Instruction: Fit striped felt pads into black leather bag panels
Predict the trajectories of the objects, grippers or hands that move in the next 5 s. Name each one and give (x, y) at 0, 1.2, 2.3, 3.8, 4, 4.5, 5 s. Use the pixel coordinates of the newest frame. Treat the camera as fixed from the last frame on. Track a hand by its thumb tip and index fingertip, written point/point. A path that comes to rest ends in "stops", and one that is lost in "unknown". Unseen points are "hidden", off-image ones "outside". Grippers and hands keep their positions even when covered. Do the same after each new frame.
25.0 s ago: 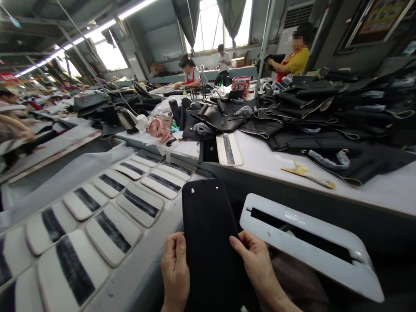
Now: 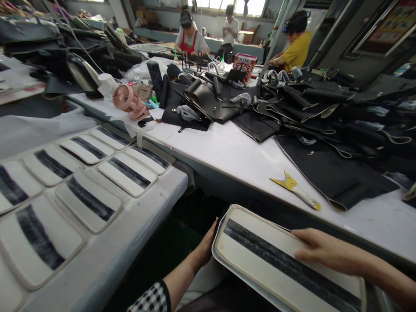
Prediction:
black leather bag panel: (286, 270) (283, 260) (295, 278) (283, 264) (284, 263) (287, 265) (293, 272)
white felt pad with black stripe: (287, 264) (283, 262) (296, 273) (283, 266) (284, 264) (287, 266) (294, 271)
right hand: (297, 253)/(293, 250) (235, 247)/(230, 222) (234, 248)/(233, 220) (230, 248)/(223, 226) (231, 247)/(223, 226) (230, 248)/(228, 220) (233, 247)/(232, 220)

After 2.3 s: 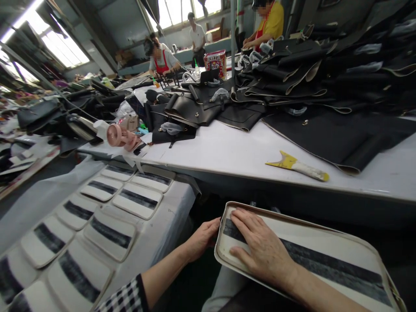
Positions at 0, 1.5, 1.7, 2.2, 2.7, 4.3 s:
black leather bag panel: (306, 263) (285, 252) (291, 250) (290, 252) (300, 258) (297, 263)
white felt pad with black stripe: (304, 258) (285, 254) (285, 251) (289, 253) (300, 256) (298, 259)
right hand: (236, 246)/(230, 218) (233, 247)/(220, 227) (233, 246)/(220, 226) (233, 247)/(223, 219) (234, 246)/(228, 218) (256, 228)/(255, 223)

